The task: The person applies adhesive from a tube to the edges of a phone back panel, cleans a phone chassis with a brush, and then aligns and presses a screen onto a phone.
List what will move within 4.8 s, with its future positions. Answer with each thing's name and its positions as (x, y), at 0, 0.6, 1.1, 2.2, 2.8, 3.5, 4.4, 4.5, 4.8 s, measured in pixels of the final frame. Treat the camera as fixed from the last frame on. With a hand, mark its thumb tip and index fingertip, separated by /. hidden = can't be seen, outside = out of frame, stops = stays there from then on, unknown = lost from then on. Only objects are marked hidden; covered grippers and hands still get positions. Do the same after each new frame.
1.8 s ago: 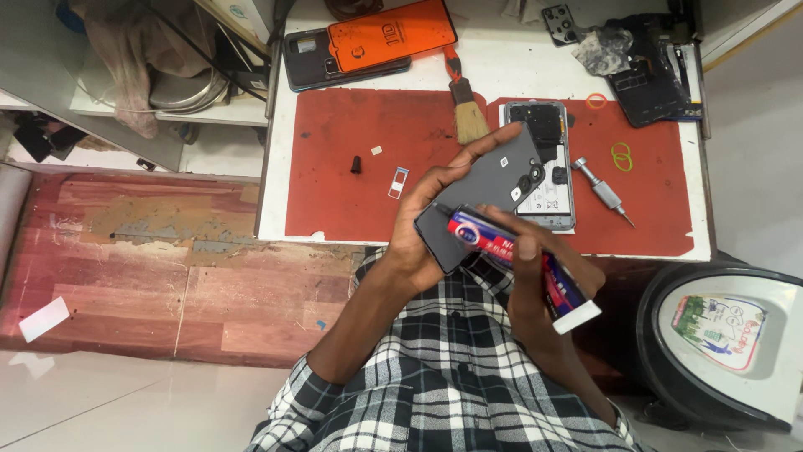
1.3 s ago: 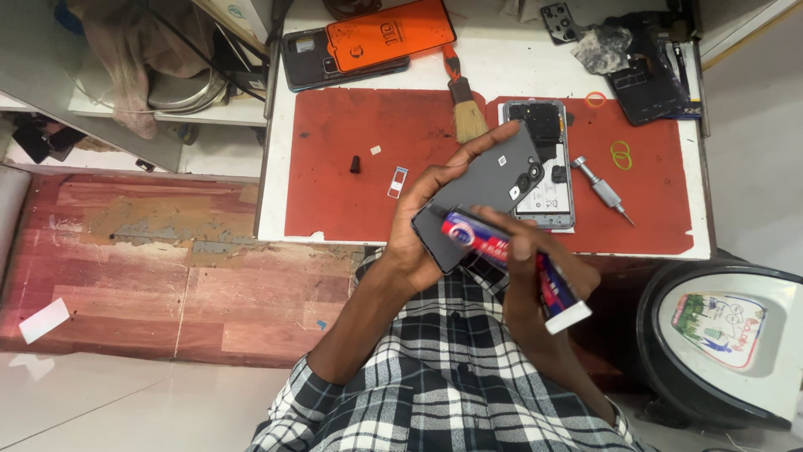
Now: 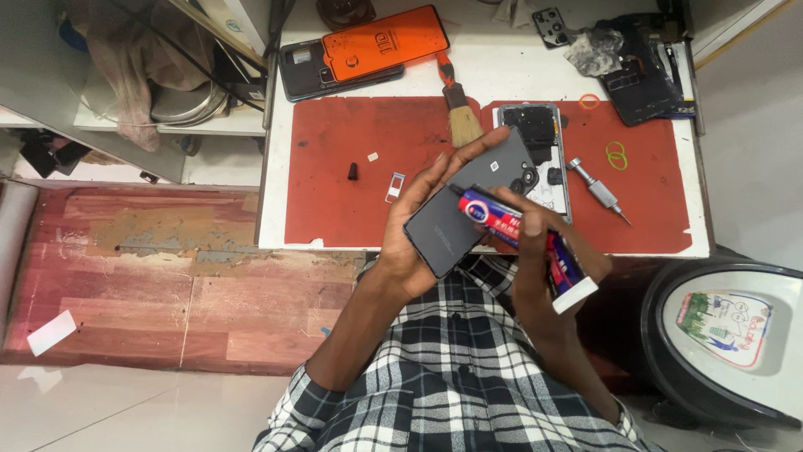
adhesive tube: (524, 234) (525, 233) (523, 234) (555, 214) (587, 209) (566, 218) (580, 202) (571, 209) (565, 213)
right hand: (527, 217)/(507, 197) (530, 214)/(510, 193) (527, 213)/(508, 193) (562, 194)/(536, 178) (600, 189)/(565, 166) (574, 188)/(539, 173) (592, 178)/(569, 162) (588, 181)/(565, 165) (578, 188)/(548, 173)

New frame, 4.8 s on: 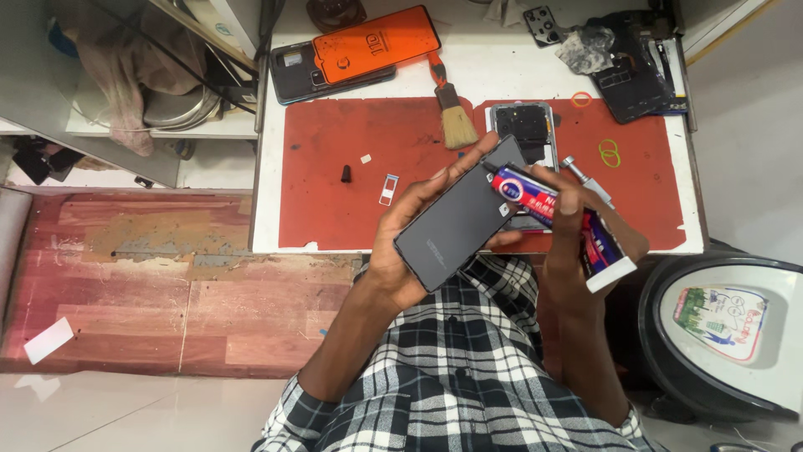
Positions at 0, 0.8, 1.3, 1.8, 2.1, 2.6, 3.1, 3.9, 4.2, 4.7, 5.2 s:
phone back panel, blue outside and grey inside: (460, 213) (464, 214) (465, 216) (464, 218) (447, 215) (402, 177) (143, 192) (378, 142) (397, 147) stops
adhesive tube: (560, 212) (585, 195) (590, 195) (642, 207) (674, 188) (464, 224) (248, 230) (423, 203) (436, 204) stops
small black tube cap: (345, 173) (345, 173) (345, 173) (345, 173) (345, 173) (345, 173) (395, 176) (505, 182) (510, 172) (493, 179) (489, 180)
left hand: (438, 170)/(492, 141) (441, 171)/(496, 146) (443, 170)/(498, 144) (437, 177)/(491, 137) (443, 205)/(472, 169) (452, 267)/(435, 208) (281, 240)/(233, 202) (443, 217)/(420, 185) (455, 218)/(436, 187) (449, 221)/(434, 188) (448, 223)/(435, 187)
right hand: (572, 187)/(542, 172) (597, 172)/(577, 154) (605, 174)/(580, 158) (674, 179)/(642, 168) (718, 178)/(658, 155) (527, 224)/(468, 195) (309, 169)/(326, 152) (508, 189)/(495, 160) (514, 177)/(520, 156) (496, 180)/(502, 158) (491, 180)/(500, 160)

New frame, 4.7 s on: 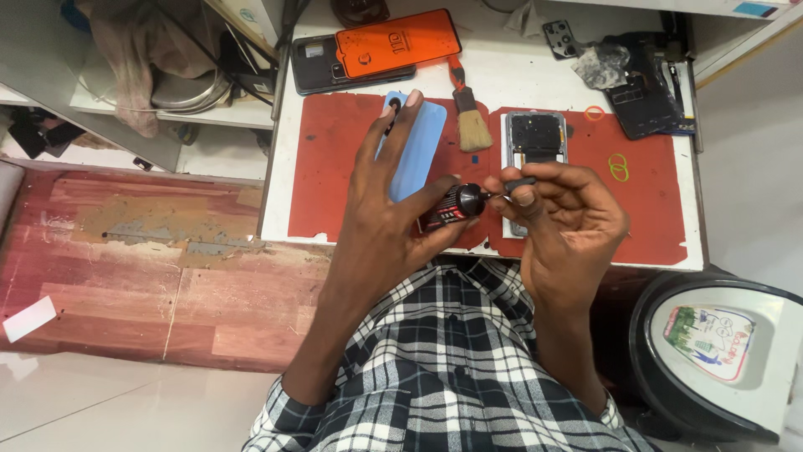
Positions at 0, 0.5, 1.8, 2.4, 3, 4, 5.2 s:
phone back panel, blue outside and grey inside: (418, 148) (417, 149) (414, 149) (412, 149) (414, 149) (289, 99) (457, 180)
adhesive tube: (452, 206) (449, 207) (449, 206) (448, 206) (449, 206) (354, 149) (367, 159)
small black tube cap: (518, 185) (514, 185) (513, 183) (513, 183) (512, 185) (358, 74) hidden
silver screwdriver: hidden hidden hidden hidden hidden (601, 195) (700, 178)
left hand: (467, 223)/(455, 189) (466, 225)/(456, 189) (464, 225)/(452, 187) (463, 226)/(451, 188) (463, 225)/(451, 189) (380, 147)/(339, 137) (417, 168)/(388, 78)
right hand: (521, 186)/(528, 164) (516, 185)/(525, 167) (517, 182)/(523, 165) (516, 182)/(522, 165) (514, 184)/(522, 168) (579, 183)/(596, 166) (618, 172)/(595, 141)

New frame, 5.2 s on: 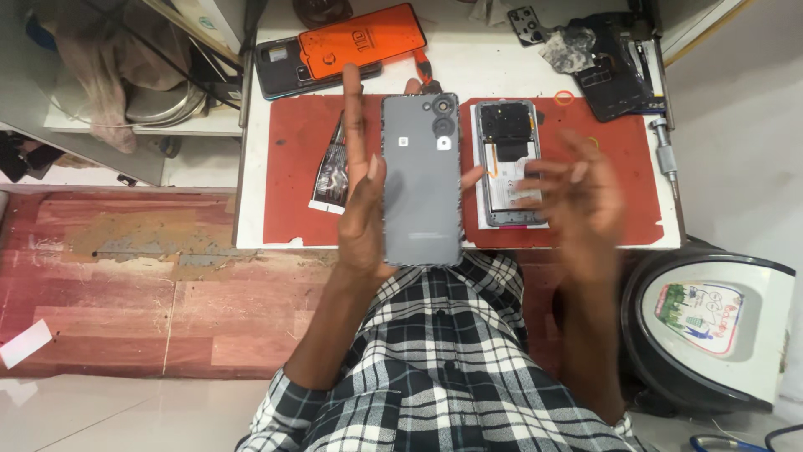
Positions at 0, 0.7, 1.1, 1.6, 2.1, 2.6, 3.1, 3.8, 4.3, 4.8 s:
phone back panel, blue outside and grey inside: (422, 180) (520, 175) (659, 132) (646, 139) (641, 129) (508, 160) (500, 162) (501, 163) (500, 164) (497, 172)
open phone chassis: (511, 162) (511, 162) (511, 162) (528, 174) (527, 171) (469, 157) hidden hidden hidden hidden
left hand: (377, 171)/(347, 82) (436, 135)/(433, 106) (494, 118)/(465, 107) (505, 120)/(484, 101) (509, 132)/(484, 99) (434, 139)/(468, 119) (446, 137)/(480, 107) (475, 149)/(471, 111) stops
right hand: (581, 160)/(561, 130) (573, 190)/(514, 159) (674, 169)/(650, 116) (659, 168)/(646, 115) (637, 170)/(632, 120) (484, 194)/(553, 139) (472, 200)/(535, 146) (473, 204)/(532, 150) (475, 206)/(532, 150) (514, 185)/(543, 144)

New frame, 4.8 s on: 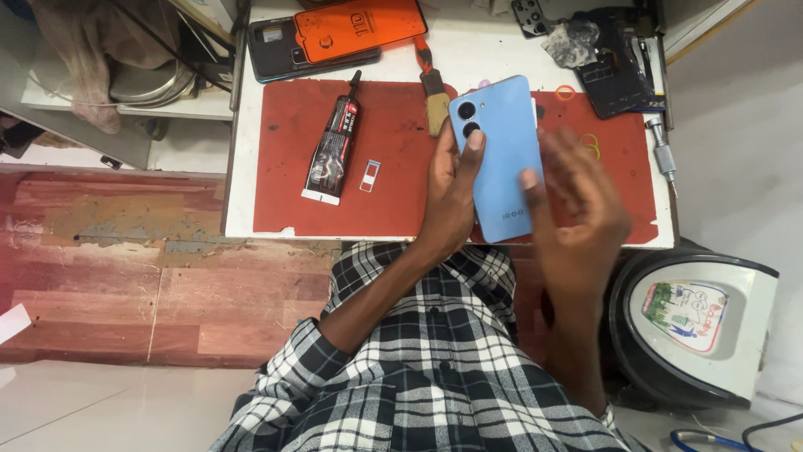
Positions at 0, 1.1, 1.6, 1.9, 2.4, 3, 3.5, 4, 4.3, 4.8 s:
phone back panel, blue outside and grey inside: (501, 158) (514, 180) (503, 193) (488, 184) (483, 190) (471, 188) (466, 180) (459, 174) (439, 165) (424, 155)
left hand: (478, 136)/(479, 99) (508, 179)/(510, 130) (486, 173)/(489, 138) (467, 159)/(475, 111) (464, 171)/(464, 130) (449, 170)/(448, 125) (442, 170)/(443, 132) (440, 183)/(427, 137) (438, 159)/(397, 97) (420, 145)/(394, 91)
right hand: (519, 171)/(550, 129) (536, 132)/(568, 121) (797, 105)/(757, 103) (624, 176)/(642, 141) (528, 165)/(540, 121) (508, 179)/(526, 121) (507, 194)/(524, 133) (512, 205)/(495, 194) (497, 215)/(482, 196) (500, 205)/(474, 204)

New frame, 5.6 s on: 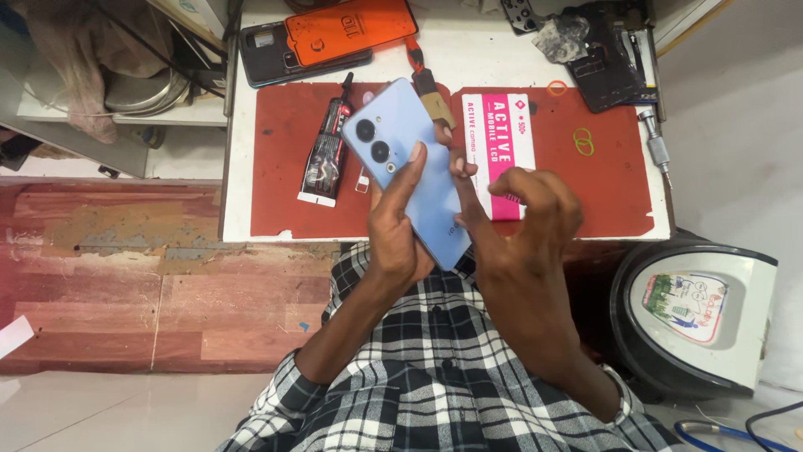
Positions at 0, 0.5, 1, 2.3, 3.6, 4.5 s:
phone back panel, blue outside and grey inside: (412, 173) (398, 170) (401, 173) (447, 207) (461, 226) (438, 229)
left hand: (408, 143)/(439, 128) (380, 135)/(416, 136) (358, 145)/(410, 141) (411, 168)/(466, 128) (455, 177)/(482, 140) (427, 170)/(468, 137)
right hand: (461, 226)/(452, 178) (428, 263)/(419, 217) (448, 265)/(405, 215) (436, 277)/(437, 175) (470, 165)/(473, 124) (455, 163)/(449, 117)

